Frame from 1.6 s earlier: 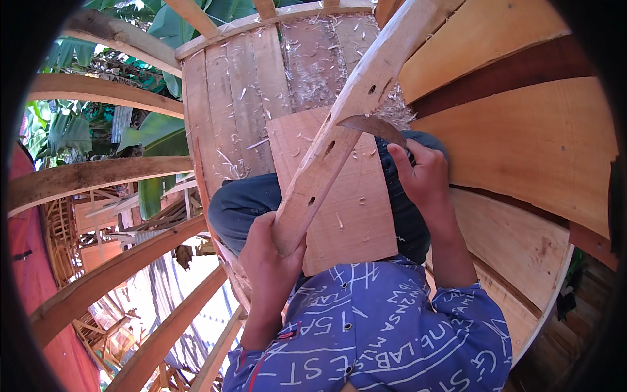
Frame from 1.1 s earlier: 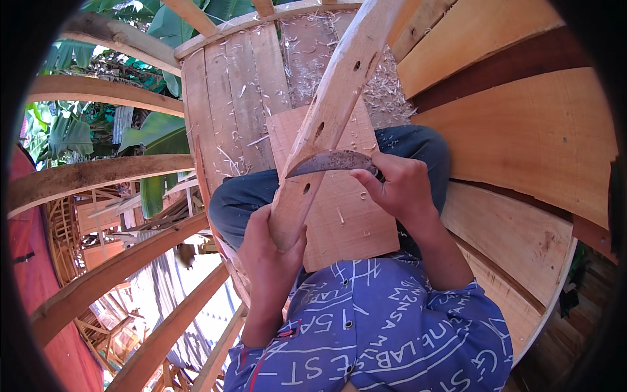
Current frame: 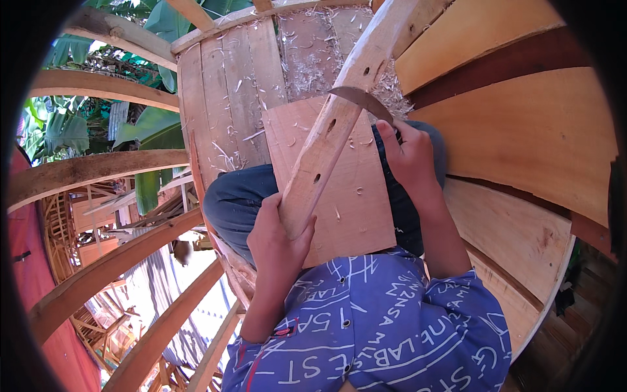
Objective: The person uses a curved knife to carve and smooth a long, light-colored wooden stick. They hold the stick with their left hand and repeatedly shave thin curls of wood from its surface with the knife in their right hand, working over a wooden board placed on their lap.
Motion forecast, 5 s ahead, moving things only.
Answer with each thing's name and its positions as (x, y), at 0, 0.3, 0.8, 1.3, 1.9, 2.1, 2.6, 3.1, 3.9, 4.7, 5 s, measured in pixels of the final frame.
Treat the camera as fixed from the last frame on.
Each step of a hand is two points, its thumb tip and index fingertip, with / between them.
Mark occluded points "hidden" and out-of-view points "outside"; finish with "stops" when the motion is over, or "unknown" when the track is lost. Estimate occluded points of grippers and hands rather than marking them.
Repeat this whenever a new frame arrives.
long light wooden stick: (346, 100) (343, 105) (370, 109) (355, 102) (368, 113) (366, 111) (354, 121) (364, 115) (357, 113) (356, 120) (351, 111)
curved knife: (370, 103) (412, 88) (390, 128) (370, 149) (380, 129) (378, 127) (369, 141) (371, 133) (356, 138) (350, 159) (365, 127)
left hand: (307, 220)/(281, 200) (300, 219)/(274, 203) (347, 233)/(330, 213) (343, 234)/(341, 222) (342, 246)/(337, 220) (340, 247)/(334, 221) (328, 255)/(323, 232) (329, 250)/(319, 235) (323, 250)/(315, 234) (322, 248)/(313, 232) (317, 247)/(308, 230)
right hand: (373, 131)/(390, 142) (404, 114)/(408, 130) (353, 155)/(353, 158) (374, 163)/(396, 165) (386, 142)/(415, 148) (383, 138)/(413, 146) (380, 151)/(403, 155) (375, 150)/(403, 155) (364, 152)/(392, 158) (366, 158)/(391, 161) (361, 154)/(381, 159)

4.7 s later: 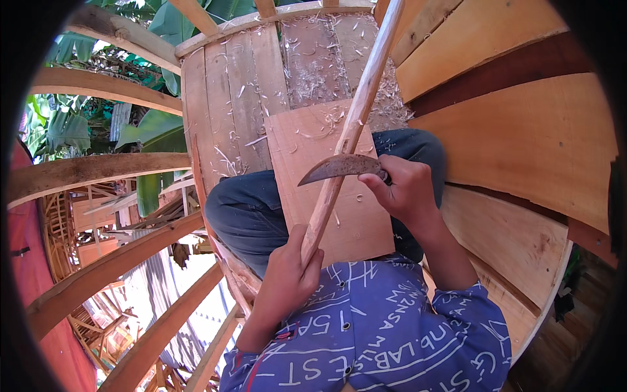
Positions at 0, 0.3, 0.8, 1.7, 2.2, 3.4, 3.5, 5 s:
long light wooden stick: (354, 125) (349, 117) (338, 112) (345, 120) (344, 121) (348, 119) (348, 117) (352, 134)
curved knife: (348, 165) (363, 132) (355, 131) (345, 148) (341, 148) (360, 130) (362, 130) (428, 89)
right hand: (364, 163)/(388, 167) (359, 159)/(379, 165) (362, 147)/(380, 154) (356, 145)/(363, 151) (354, 149)/(363, 152) (365, 142)/(389, 146) (365, 142)/(390, 145) (419, 109)/(413, 134)

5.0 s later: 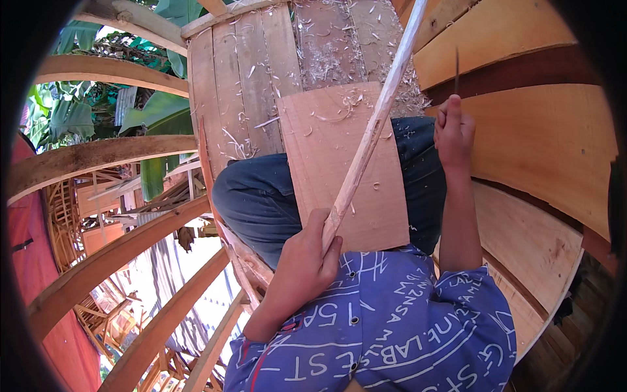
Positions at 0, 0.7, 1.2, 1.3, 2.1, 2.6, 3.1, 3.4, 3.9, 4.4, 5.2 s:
long light wooden stick: (377, 120) (367, 104) (377, 107) (386, 114) (384, 113) (389, 113) (369, 111) (369, 111) (413, 140) (399, 117) (398, 108)
curved knife: (457, 80) (419, 122) (395, 138) (419, 115) (395, 148) (409, 131) (381, 161) (383, 150) (469, 93) (423, 139) (422, 149)
left hand: (339, 239)/(331, 220) (332, 233)/(317, 204) (333, 234)/(320, 205) (330, 238)/(318, 206) (334, 236)/(324, 205) (338, 240)/(329, 207) (335, 236)/(320, 210) (336, 237)/(321, 209) (347, 256)/(334, 228) (350, 235)/(319, 207) (353, 239)/(359, 224)
right hand: (447, 100)/(438, 125) (421, 140)/(415, 143) (404, 148)/(413, 150) (414, 139)/(424, 143) (399, 160)/(415, 165) (423, 137)/(440, 146) (386, 173)/(406, 174) (387, 164)/(409, 165) (467, 107)/(463, 127) (378, 175)/(376, 143) (378, 178)/(374, 174)

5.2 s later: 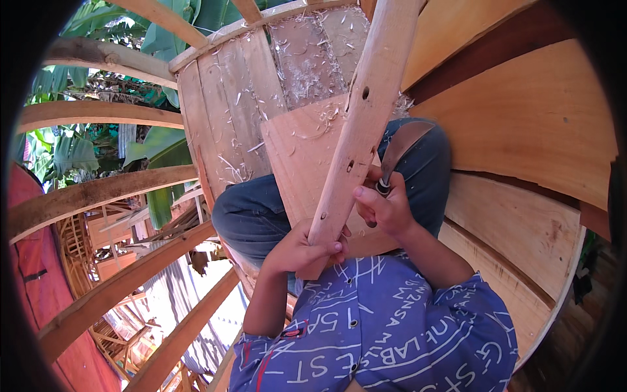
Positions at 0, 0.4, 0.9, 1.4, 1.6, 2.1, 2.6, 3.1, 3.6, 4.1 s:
long light wooden stick: (367, 116) (343, 112) (364, 118) (378, 129) (330, 111) (339, 113) (332, 108) (340, 116) (342, 122) (338, 123)
curved knife: (395, 152) (354, 173) (360, 188) (456, 112) (356, 181) (370, 147) (344, 177) (357, 164) (364, 148) (363, 136)
left hand: (341, 247)/(346, 232) (337, 240)/(337, 226) (338, 236)/(336, 221) (344, 248)/(336, 233) (324, 226)/(307, 210) (328, 226)/(307, 209) (323, 219)/(300, 201) (327, 227)/(305, 209) (332, 235)/(311, 218) (333, 241)/(312, 223)
right hand: (355, 186)/(352, 183) (353, 187)/(369, 183) (360, 197)/(400, 177) (448, 120)/(451, 139) (359, 194)/(384, 182) (372, 160)/(399, 163) (348, 189)/(376, 183) (357, 176)/(389, 171) (366, 158)/(396, 156) (365, 146)/(398, 147)

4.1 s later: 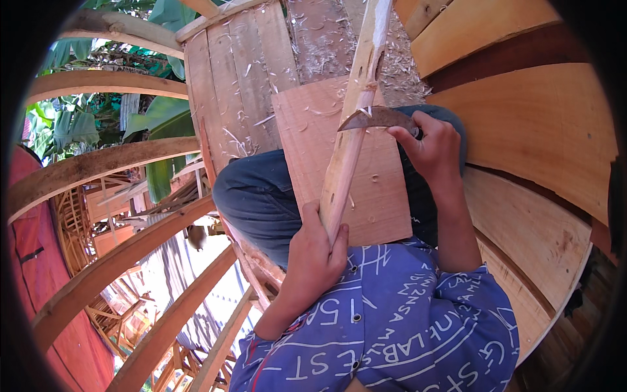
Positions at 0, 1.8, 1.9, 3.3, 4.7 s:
long light wooden stick: (358, 102) (356, 98) (352, 100) (367, 113) (354, 94)
curved knife: (382, 118) (390, 107) (390, 108) (467, 68) (438, 91)
left hand: (342, 226)/(322, 205) (329, 237)/(311, 211) (329, 239)/(315, 212) (333, 240)/(308, 217) (334, 220)/(300, 200)
right hand: (384, 128)/(417, 134) (408, 116)/(415, 125) (396, 131)/(402, 138) (462, 84)/(466, 110) (422, 106)/(414, 129)

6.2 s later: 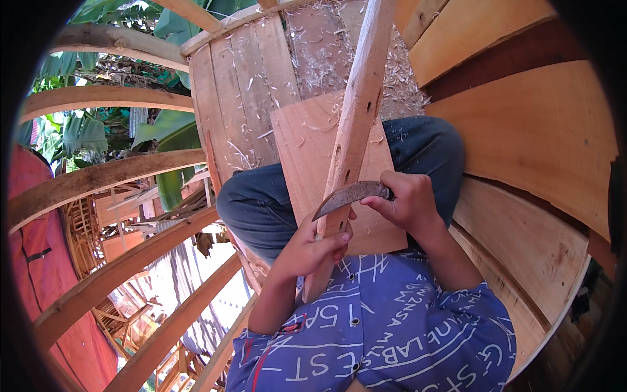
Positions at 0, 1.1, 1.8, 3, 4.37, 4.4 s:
long light wooden stick: (355, 127) (352, 124) (366, 132) (346, 122) (332, 126) (323, 126)
curved knife: (356, 191) (354, 196) (374, 174) (362, 169) (407, 103) (391, 116)
left hand: (348, 236)/(354, 217) (352, 238)/(355, 217) (361, 246)/(358, 220) (342, 234)/(340, 212) (336, 248)/(332, 225) (331, 245)/(327, 222)
right hand: (358, 205)/(390, 193) (355, 209)/(392, 196) (371, 188)/(418, 170) (362, 183)/(391, 180) (391, 127)/(416, 140) (377, 141)/(407, 148)

